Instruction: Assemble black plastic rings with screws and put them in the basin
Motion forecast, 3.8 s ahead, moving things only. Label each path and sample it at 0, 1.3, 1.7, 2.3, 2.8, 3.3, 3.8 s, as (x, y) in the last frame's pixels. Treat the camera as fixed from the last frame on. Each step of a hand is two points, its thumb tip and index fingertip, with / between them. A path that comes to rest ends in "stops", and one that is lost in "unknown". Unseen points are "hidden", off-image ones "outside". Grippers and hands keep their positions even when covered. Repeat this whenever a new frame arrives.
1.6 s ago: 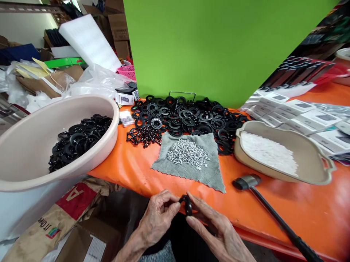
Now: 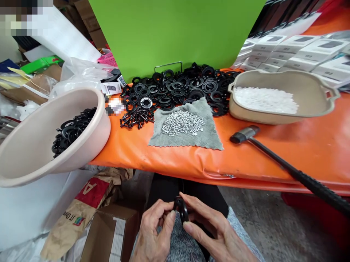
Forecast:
black plastic ring with swivel stem: (180, 209) (183, 234) (176, 217) (156, 194) (151, 186) (154, 191) (163, 198)
left hand: (173, 211)/(179, 206) (175, 243)/(181, 230) (172, 218)/(176, 217) (150, 188)/(156, 193) (147, 180)/(151, 185) (150, 185)/(154, 191) (155, 194)/(161, 195)
right hand: (185, 222)/(178, 194) (187, 251)/(184, 219) unknown

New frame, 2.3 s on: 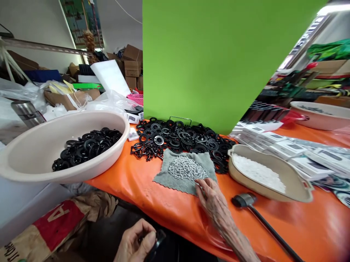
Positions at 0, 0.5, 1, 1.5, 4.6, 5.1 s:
black plastic ring with swivel stem: (157, 242) (153, 230) (154, 238) (162, 251) (176, 211) (176, 211)
left hand: (155, 230)/(154, 242) (151, 219)/(152, 228) (151, 227)/(152, 238) (154, 243)/(159, 247) (175, 199)/(180, 202) (175, 198)/(179, 201)
right hand: (196, 184)/(191, 183) (174, 176)/(176, 180) (184, 186)/(181, 181) outside/(162, 230) unknown

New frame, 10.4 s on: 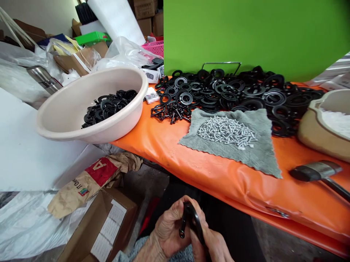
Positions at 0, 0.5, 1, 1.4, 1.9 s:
black plastic ring with swivel stem: (192, 221) (185, 197) (180, 193) (177, 199) (180, 204)
small silver screw: hidden hidden hidden (227, 151) (196, 203)
left hand: (184, 200)/(192, 208) (181, 188)/(182, 182) (181, 185)/(186, 185) (174, 180)/(184, 190) (179, 183)/(186, 199)

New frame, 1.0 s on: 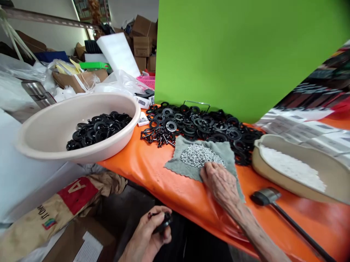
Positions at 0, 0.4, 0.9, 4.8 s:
black plastic ring with swivel stem: (164, 223) (161, 230) (164, 235) (186, 190)
small silver screw: hidden (203, 179) (178, 234) hidden
left hand: (165, 213)/(170, 213) (159, 207)/(168, 218) (164, 211)/(169, 229) (186, 192)/(190, 181)
right hand: (204, 169)/(204, 175) (204, 179)/(206, 185) (180, 238)/(179, 240) (267, 217)/(255, 206)

